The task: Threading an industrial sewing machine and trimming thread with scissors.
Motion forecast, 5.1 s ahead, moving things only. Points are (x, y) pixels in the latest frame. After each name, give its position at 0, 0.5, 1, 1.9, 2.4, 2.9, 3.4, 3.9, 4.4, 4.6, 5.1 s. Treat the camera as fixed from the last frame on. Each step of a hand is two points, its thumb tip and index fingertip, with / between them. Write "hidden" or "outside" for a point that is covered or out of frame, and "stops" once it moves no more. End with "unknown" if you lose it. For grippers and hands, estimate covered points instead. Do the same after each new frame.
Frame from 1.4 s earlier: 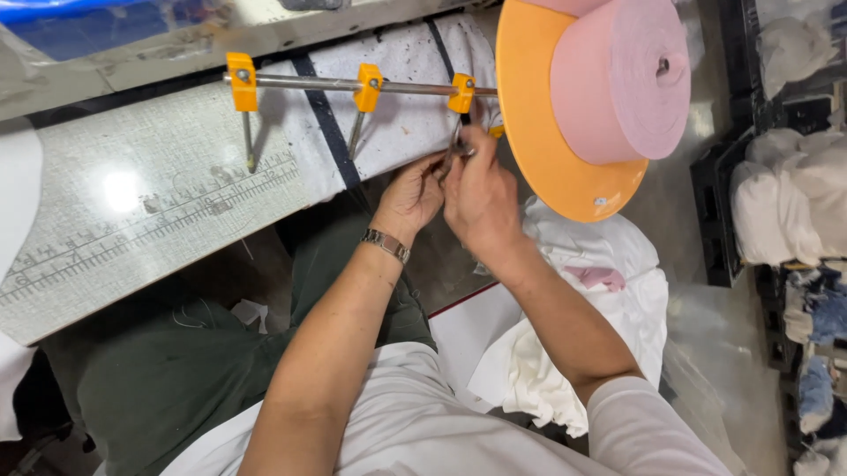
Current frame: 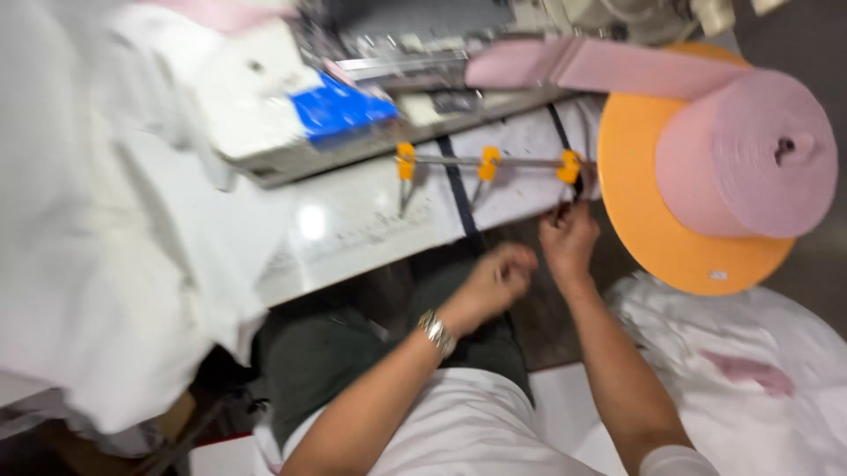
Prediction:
green-handled metal scissors: hidden hidden hidden (346, 239) (253, 87) (387, 248) (424, 263) (366, 238) (363, 228) (366, 229) (406, 236)
white garment piece with pink trim: (146, 225) (129, 228) (131, 215) (133, 204) (134, 212) (123, 229) (64, 166) (64, 162) (71, 158) (73, 158) (70, 170)
left hand: (522, 269)/(534, 256) outside outside outside outside (196, 130)/(200, 138) (255, 183)/(263, 201) (243, 187)/(250, 209) (253, 196)/(267, 211) (260, 203)/(276, 214) (324, 246)/(312, 255)

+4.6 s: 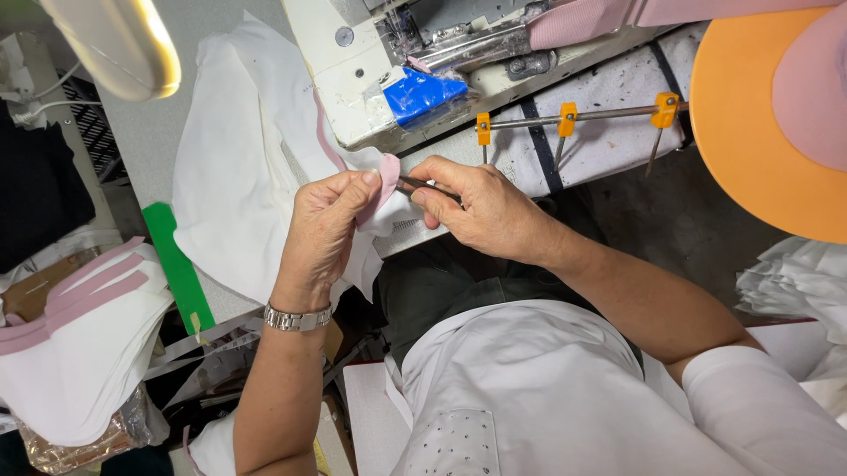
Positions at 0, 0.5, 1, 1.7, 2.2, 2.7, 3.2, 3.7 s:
green-handled metal scissors: (439, 193) (473, 197) (478, 210) (472, 222) (476, 214) (481, 236) (493, 222) (496, 233)
white garment piece with pink trim: (262, 159) (270, 165) (279, 171) (280, 180) (283, 181) (275, 179) (278, 195) (280, 192)
left hand: (370, 180)/(381, 187) (412, 208)/(404, 215) (412, 250)/(405, 266) (383, 229)/(391, 259) (429, 259)/(429, 280) (423, 236)/(424, 245) (403, 238)/(440, 229) (421, 224)/(438, 210)
right hand: (419, 193)/(403, 189) (432, 194)/(429, 198) (432, 210)/(437, 215) (429, 222)/(432, 230) (431, 210)/(430, 213) (434, 249)/(445, 257) (452, 232)/(440, 207) (453, 240)/(452, 204)

